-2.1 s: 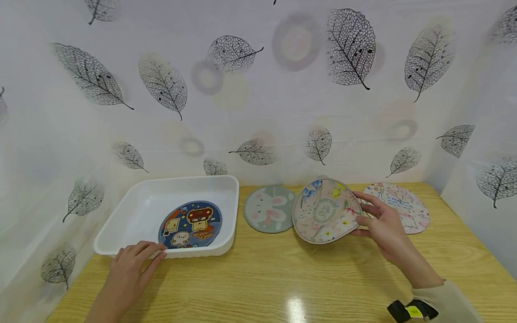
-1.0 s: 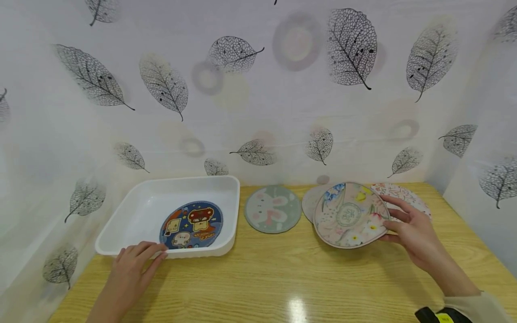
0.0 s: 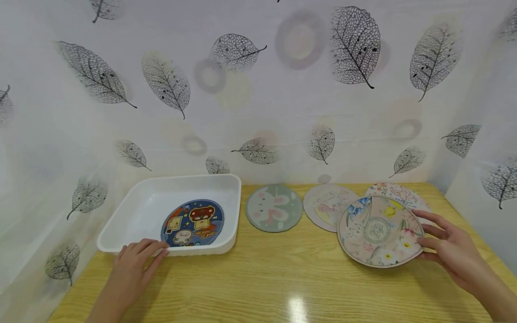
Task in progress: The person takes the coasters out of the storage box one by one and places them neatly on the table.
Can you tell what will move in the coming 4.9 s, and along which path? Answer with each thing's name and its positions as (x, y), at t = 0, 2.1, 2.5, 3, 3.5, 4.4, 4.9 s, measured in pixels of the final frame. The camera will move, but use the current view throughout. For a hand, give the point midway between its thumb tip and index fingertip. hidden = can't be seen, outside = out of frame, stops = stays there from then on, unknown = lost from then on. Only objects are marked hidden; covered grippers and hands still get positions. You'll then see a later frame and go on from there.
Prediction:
pink floral coaster with green emblem: (379, 231) (391, 265) (392, 266) (392, 265) (390, 266) (385, 267) (385, 267)
right hand: (413, 226) (430, 263) stops

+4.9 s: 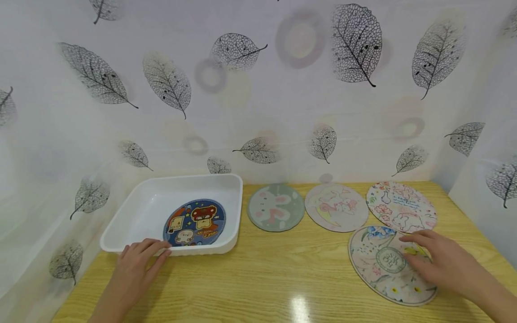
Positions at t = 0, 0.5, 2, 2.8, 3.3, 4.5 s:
right hand: (401, 250) (386, 245) (339, 233) (322, 229) (312, 228) (280, 225)

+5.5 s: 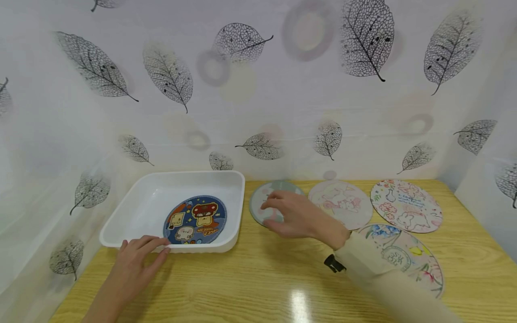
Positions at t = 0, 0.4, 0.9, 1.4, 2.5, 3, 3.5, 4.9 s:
right hand: (262, 217) (252, 217) (240, 218) (227, 221) (206, 219) (204, 215) (202, 209) (205, 208)

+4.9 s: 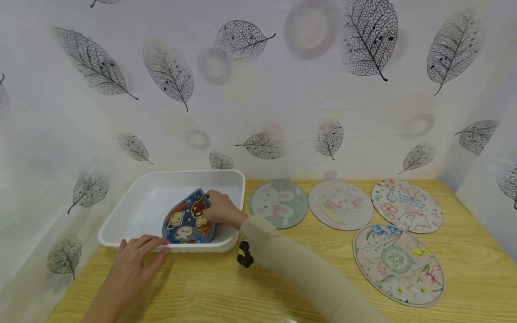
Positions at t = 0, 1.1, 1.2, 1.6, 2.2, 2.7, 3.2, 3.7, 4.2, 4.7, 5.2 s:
blue cartoon toast coaster: (191, 218) (188, 211) (189, 211) (189, 209) (191, 207) (193, 204) (206, 202) (218, 201) (226, 202) (235, 203) (241, 205)
right hand: (205, 208) (204, 197) (205, 196) (206, 195) (210, 191) (214, 190) (229, 189) (242, 189) (252, 189) (261, 190) (267, 192)

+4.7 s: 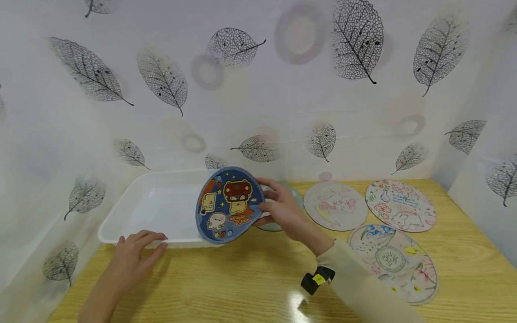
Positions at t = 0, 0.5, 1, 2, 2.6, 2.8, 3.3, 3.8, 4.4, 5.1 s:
blue cartoon toast coaster: (229, 205) (234, 207) (246, 210) (271, 219) (279, 223) (283, 227) (290, 231) (299, 241) (305, 250) (307, 254)
right hand: (255, 192) (261, 194) (274, 196) (299, 204) (308, 208) (311, 210) (319, 214) (326, 221) (330, 232) (334, 233)

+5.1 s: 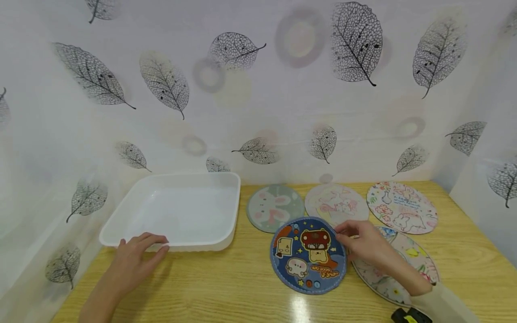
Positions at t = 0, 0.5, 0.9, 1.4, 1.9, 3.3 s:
blue cartoon toast coaster: (309, 256) (310, 261) (312, 264) stops
right hand: (335, 235) (340, 243) (345, 250) (346, 254) (345, 255) (344, 249)

